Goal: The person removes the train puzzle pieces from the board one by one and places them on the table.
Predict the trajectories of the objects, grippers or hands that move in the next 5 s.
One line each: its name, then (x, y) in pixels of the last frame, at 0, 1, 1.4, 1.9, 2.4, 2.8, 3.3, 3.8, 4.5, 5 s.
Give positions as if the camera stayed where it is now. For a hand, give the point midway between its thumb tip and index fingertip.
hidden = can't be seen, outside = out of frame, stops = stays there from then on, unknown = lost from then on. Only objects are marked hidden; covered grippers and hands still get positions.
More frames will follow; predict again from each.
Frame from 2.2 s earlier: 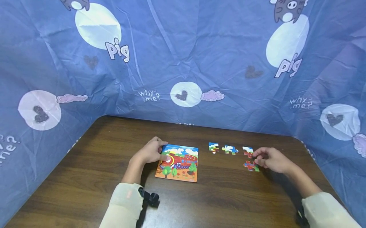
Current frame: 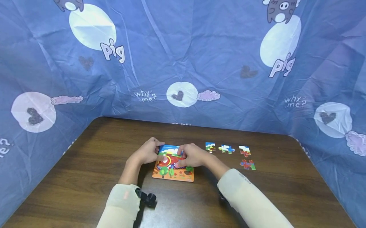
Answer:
red train-body puzzle piece with green tab: (175, 160) (175, 159) (175, 159) (175, 158) (177, 156) (180, 155) (187, 154) (205, 152) (227, 154) (231, 163)
right hand: (175, 158) (174, 158) (174, 156) (178, 153) (179, 151) (181, 148) (189, 146) (205, 144) (226, 147) (231, 155)

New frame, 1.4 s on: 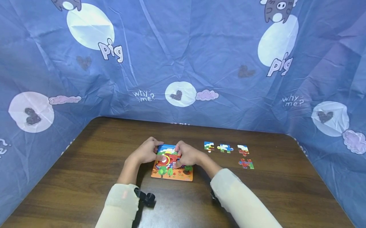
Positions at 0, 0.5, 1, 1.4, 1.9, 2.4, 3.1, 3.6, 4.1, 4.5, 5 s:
red train-body puzzle piece with green tab: (174, 158) (174, 158) (176, 156) (179, 155) (186, 154) (203, 151) (226, 154) (230, 162) stops
right hand: (173, 156) (177, 153) (178, 150) (180, 148) (187, 145) (204, 144) (225, 146) (230, 154) (228, 154) (228, 154) (222, 150)

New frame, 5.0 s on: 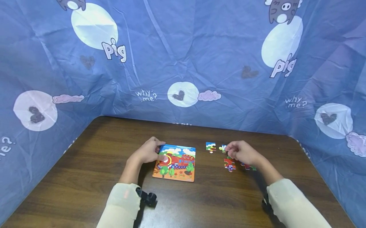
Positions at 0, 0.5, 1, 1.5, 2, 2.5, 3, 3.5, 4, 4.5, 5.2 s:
train-face puzzle piece: (164, 159) (164, 159) (164, 159) (164, 159) (164, 159) (164, 159) (165, 159) (165, 157) (164, 157) (165, 156) (179, 152)
left hand: (165, 149) (165, 149) (165, 148) (165, 149) (163, 155) (162, 158) stops
right hand: (224, 151) (208, 148) (191, 148) (177, 153) (170, 156) (167, 159) (168, 159) (169, 156) (169, 155) (170, 153) (182, 147)

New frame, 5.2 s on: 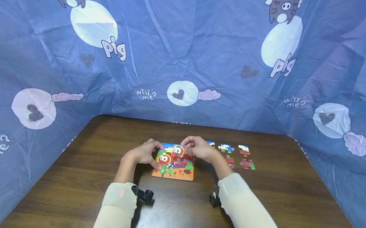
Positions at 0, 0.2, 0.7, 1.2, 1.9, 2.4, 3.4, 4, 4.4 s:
train-face puzzle piece: (178, 151) (186, 150) (201, 146) (210, 147) (213, 155) (211, 158) hidden hidden hidden
right hand: (182, 146) (189, 145) (203, 142) (212, 143) (216, 150) (215, 153) (200, 155) (186, 163) (185, 166)

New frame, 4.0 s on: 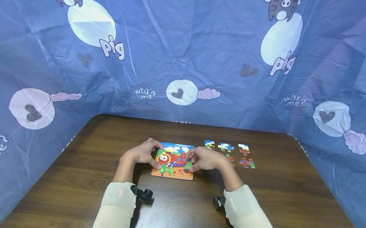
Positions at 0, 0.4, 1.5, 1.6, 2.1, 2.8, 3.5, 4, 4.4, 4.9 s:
orange corner puzzle piece with green tree: (186, 170) (186, 170) (186, 170) (186, 170) (186, 170) (185, 170) (185, 169) (189, 167) (202, 165) (218, 167)
right hand: (186, 162) (185, 165) (183, 167) (183, 166) (180, 166) (180, 168) (181, 165) (186, 159) (199, 157) (214, 159)

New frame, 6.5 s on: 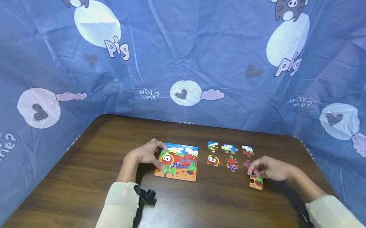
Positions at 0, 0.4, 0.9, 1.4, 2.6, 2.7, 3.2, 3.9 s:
right hand: (248, 173) (247, 175) (242, 168) (220, 159) (185, 162) (183, 163) (179, 168) (178, 168)

